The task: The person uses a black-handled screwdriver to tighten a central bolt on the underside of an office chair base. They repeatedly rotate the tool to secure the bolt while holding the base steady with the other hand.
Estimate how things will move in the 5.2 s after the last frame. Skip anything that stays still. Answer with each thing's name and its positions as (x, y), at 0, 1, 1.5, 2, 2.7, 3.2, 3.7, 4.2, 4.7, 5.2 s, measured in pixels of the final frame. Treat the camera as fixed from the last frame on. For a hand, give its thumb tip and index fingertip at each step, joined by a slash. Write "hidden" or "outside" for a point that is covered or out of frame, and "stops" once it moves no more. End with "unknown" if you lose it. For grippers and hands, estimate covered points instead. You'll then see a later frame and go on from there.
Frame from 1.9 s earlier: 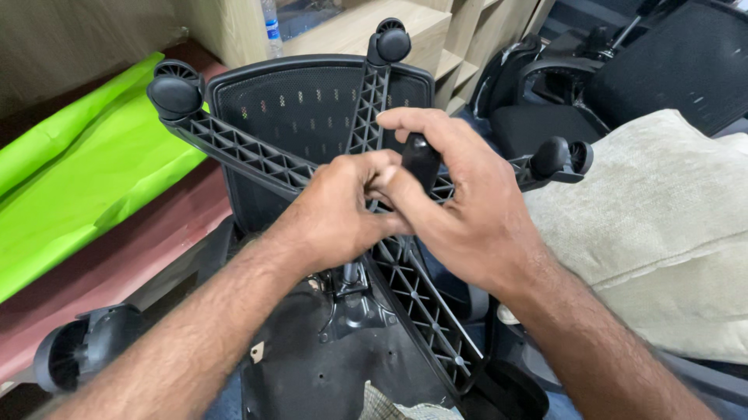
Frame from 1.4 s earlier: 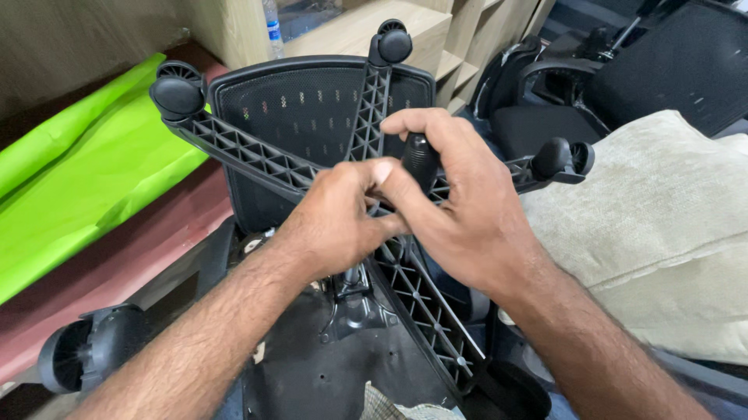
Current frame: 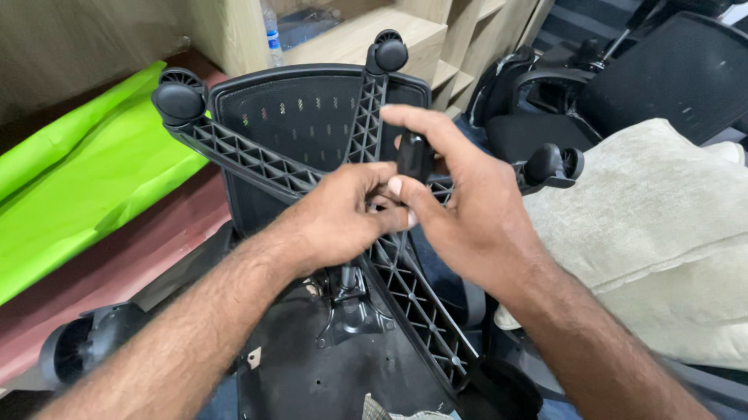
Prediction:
black-handled screwdriver: (411, 167) (397, 168) (392, 166) (399, 172) (387, 154) (402, 154) (408, 159) (407, 137) (401, 148) (394, 157)
black five-legged chair base with casters: (372, 219) (370, 215) (368, 214) (374, 204) (377, 191) (373, 197) (373, 202) (365, 197) (368, 195) (368, 203)
left hand: (418, 220)/(413, 211) (397, 223)/(384, 210) (401, 215)/(402, 196) (411, 212)/(402, 199) (400, 199)/(382, 187) (413, 207)/(391, 198) (410, 216)/(404, 202) (410, 194)/(406, 178) (400, 208)/(389, 200) (399, 213)/(389, 199)
right hand: (394, 183)/(387, 108) (396, 188)/(375, 116) (386, 182)/(366, 125) (393, 163)/(373, 123) (386, 145)/(360, 105) (403, 150)/(386, 101) (391, 173)/(387, 117) (393, 155)/(391, 75) (394, 163)/(391, 96) (388, 170)/(376, 111)

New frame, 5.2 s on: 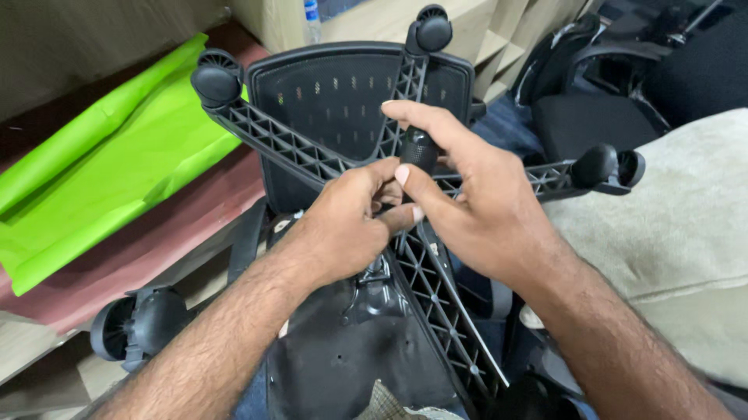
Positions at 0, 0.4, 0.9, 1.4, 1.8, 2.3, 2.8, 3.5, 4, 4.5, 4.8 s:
black-handled screwdriver: (416, 160) (403, 164) (398, 173) (400, 173) (409, 169) (409, 166) (409, 168) (411, 124) (402, 145) (412, 145) (418, 143)
left hand: (418, 219)/(409, 202) (413, 218)/(396, 195) (415, 226)/(411, 186) (418, 220)/(412, 187) (408, 223)/(412, 185) (403, 225)/(395, 211) (412, 221)/(420, 195) (420, 181)/(412, 144) (411, 198)/(394, 188) (408, 208)/(403, 189) (428, 200)/(392, 178)
right hand: (408, 176)/(399, 110) (394, 175)/(381, 119) (383, 192)/(376, 125) (387, 190)/(380, 129) (384, 187)/(385, 112) (392, 188)/(392, 114) (401, 183)/(386, 115) (407, 132)/(403, 57) (384, 159)/(383, 99) (385, 157)/(387, 84) (391, 154)/(405, 91)

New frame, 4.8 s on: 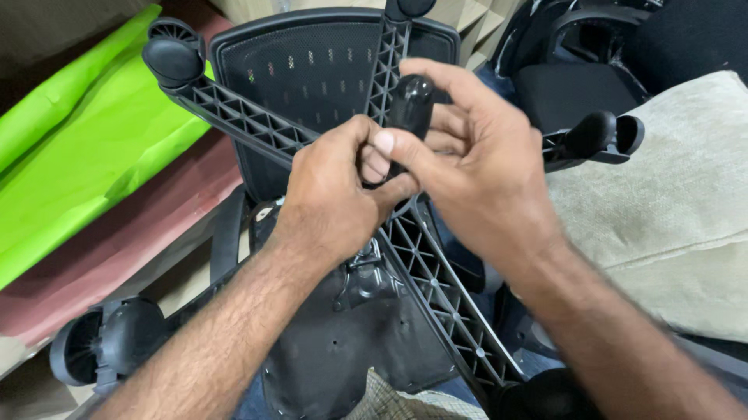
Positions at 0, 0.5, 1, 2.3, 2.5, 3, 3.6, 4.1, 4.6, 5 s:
black-handled screwdriver: (408, 121) (429, 106) (423, 106) (413, 119) (421, 115) (426, 116) (435, 127) (435, 136) (429, 145) (430, 151)
black five-legged chair base with casters: (374, 177) (379, 169) (386, 156) (403, 171) (402, 176) (415, 179) (377, 191) (362, 191) (365, 199) (367, 202)
left hand: (421, 183)/(382, 161) (440, 173)/(415, 183) (437, 166)/(412, 155) (432, 176)/(398, 161) (425, 176)/(397, 161) (427, 176)/(398, 156) (445, 185)/(417, 170) (434, 195)/(418, 175) (428, 205)/(416, 180) (408, 200)/(398, 182)
right hand: (379, 135)/(391, 62) (421, 119)/(423, 24) (405, 123)/(403, 48) (413, 143)/(399, 75) (410, 134)/(409, 58) (422, 142)/(420, 67) (417, 138)/(408, 88) (412, 152)/(407, 86) (405, 167)/(402, 96) (393, 172)/(402, 88)

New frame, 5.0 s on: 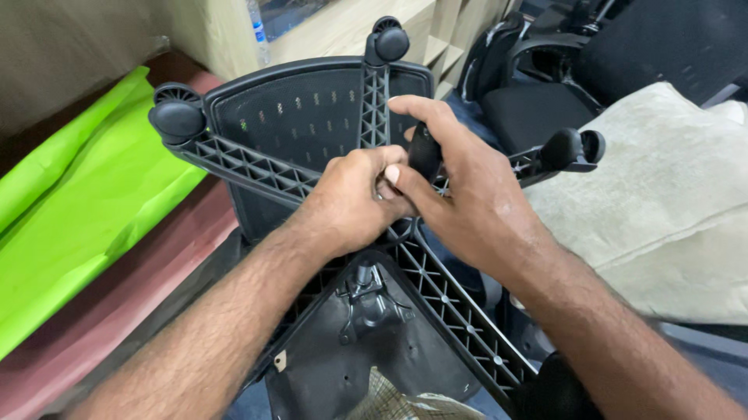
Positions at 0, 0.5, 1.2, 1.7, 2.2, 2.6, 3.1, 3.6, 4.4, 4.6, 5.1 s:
black-handled screwdriver: (422, 157) (434, 129) (336, 207) (408, 255) (475, 316) (538, 265) (501, 277) (489, 283) (475, 304) (471, 309) (455, 320)
black five-legged chair base with casters: (374, 204) (366, 193) (329, 190) (324, 194) (365, 214) (356, 210) (351, 184) (357, 187) stops
left hand: (406, 205)/(395, 191) (311, 237)/(291, 196) (267, 393)/(241, 369) outside/(337, 367) outside/(421, 373) outside/(450, 364) outside/(458, 390) (464, 342)/(461, 280) (476, 341)/(458, 311) (484, 356)/(488, 298) (456, 347)/(422, 339)
right hand: (394, 176)/(395, 105) (407, 142)/(427, 49) (316, 216)/(340, 109) (397, 261)/(422, 157) (457, 325)/(474, 246) (533, 265)/(565, 219) (476, 273)/(509, 206) (473, 321)/(465, 239) (440, 332)/(449, 246) (479, 345)/(452, 266) (476, 393)/(453, 295)

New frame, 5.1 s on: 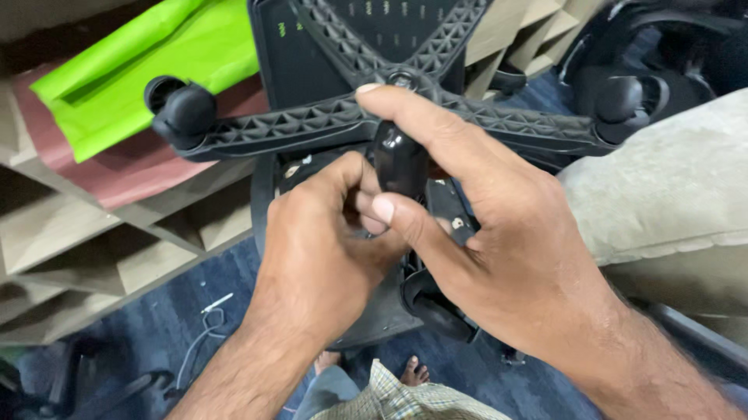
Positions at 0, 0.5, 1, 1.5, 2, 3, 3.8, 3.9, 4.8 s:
black-handled screwdriver: (400, 173) (374, 170) (353, 179) (386, 174) (397, 164) (411, 211) (375, 192) (370, 188) (389, 191)
left hand: (405, 225)/(379, 207) (362, 235)/(395, 188) (340, 239)/(370, 189) (371, 240)/(376, 214) (388, 234)/(390, 178) (406, 261)/(405, 221) (335, 246)/(368, 189) (328, 245)/(361, 171) (372, 253)/(377, 190)
right hand: (377, 203)/(377, 94) (341, 183)/(338, 93) (301, 178)/(313, 112) (361, 181)/(343, 101) (378, 179)/(372, 103) (356, 216)/(382, 164) (340, 198)/(350, 132) (328, 199)/(348, 131) (349, 193)/(358, 124)

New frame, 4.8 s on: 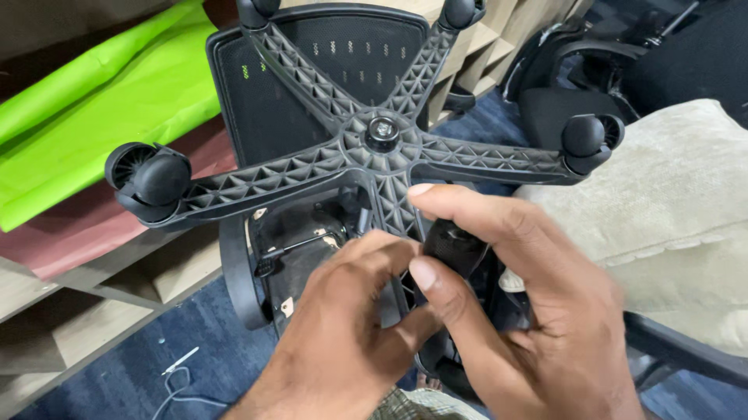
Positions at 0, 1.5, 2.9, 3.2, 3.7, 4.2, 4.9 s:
black-handled screwdriver: (450, 254) (462, 252) (463, 252) (442, 246) (453, 249) (461, 248) (437, 229)
left hand: (429, 315)/(421, 249) (452, 315)/(450, 257) (441, 319)/(446, 257) (441, 311)/(437, 261) (463, 318)/(448, 275) (451, 314)/(429, 283) (422, 298)/(431, 269)
right hand: (424, 267)/(428, 199) (429, 277)/(429, 198) (449, 287)/(443, 192) (435, 279)/(429, 222) (437, 282)/(440, 213) (442, 284)/(452, 194) (405, 264)/(423, 168)

